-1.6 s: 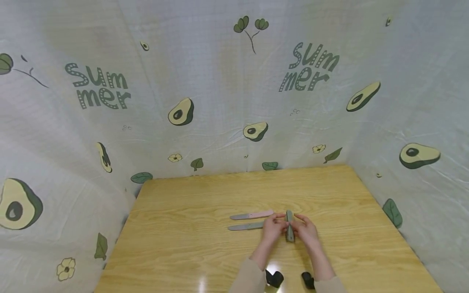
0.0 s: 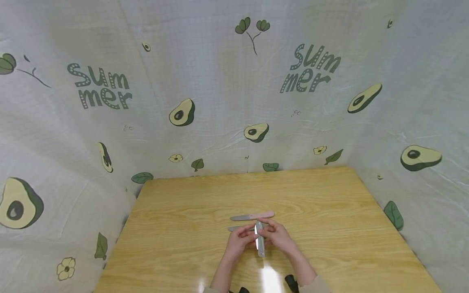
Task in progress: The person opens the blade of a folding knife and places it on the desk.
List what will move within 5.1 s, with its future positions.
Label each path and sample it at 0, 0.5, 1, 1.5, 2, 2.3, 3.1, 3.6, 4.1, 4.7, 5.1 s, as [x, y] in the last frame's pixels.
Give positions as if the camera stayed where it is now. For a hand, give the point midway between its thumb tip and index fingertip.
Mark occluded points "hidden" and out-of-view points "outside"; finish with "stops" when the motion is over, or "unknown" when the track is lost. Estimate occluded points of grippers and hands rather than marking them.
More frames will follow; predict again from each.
left hand: [258, 234] [257, 234] [258, 232] [255, 232] [253, 231] [251, 231] [245, 228] [243, 228] [242, 228] [239, 228] [236, 229]
right hand: [259, 228] [261, 229] [263, 227] [265, 226] [266, 226] [266, 226] [269, 224] [272, 225] [274, 224] stops

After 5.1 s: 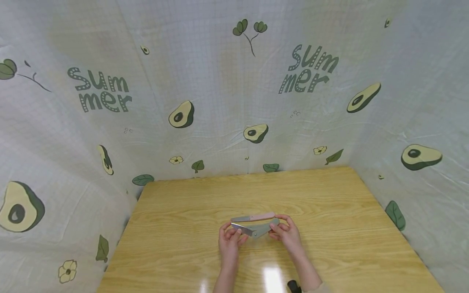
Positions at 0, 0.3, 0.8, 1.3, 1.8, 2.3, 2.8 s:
left hand: [236, 230] [234, 230] [233, 231] [232, 232] [231, 233] [234, 233] [231, 247]
right hand: [275, 223] [275, 224] [276, 224] [276, 225] [277, 224] [281, 227] [283, 240]

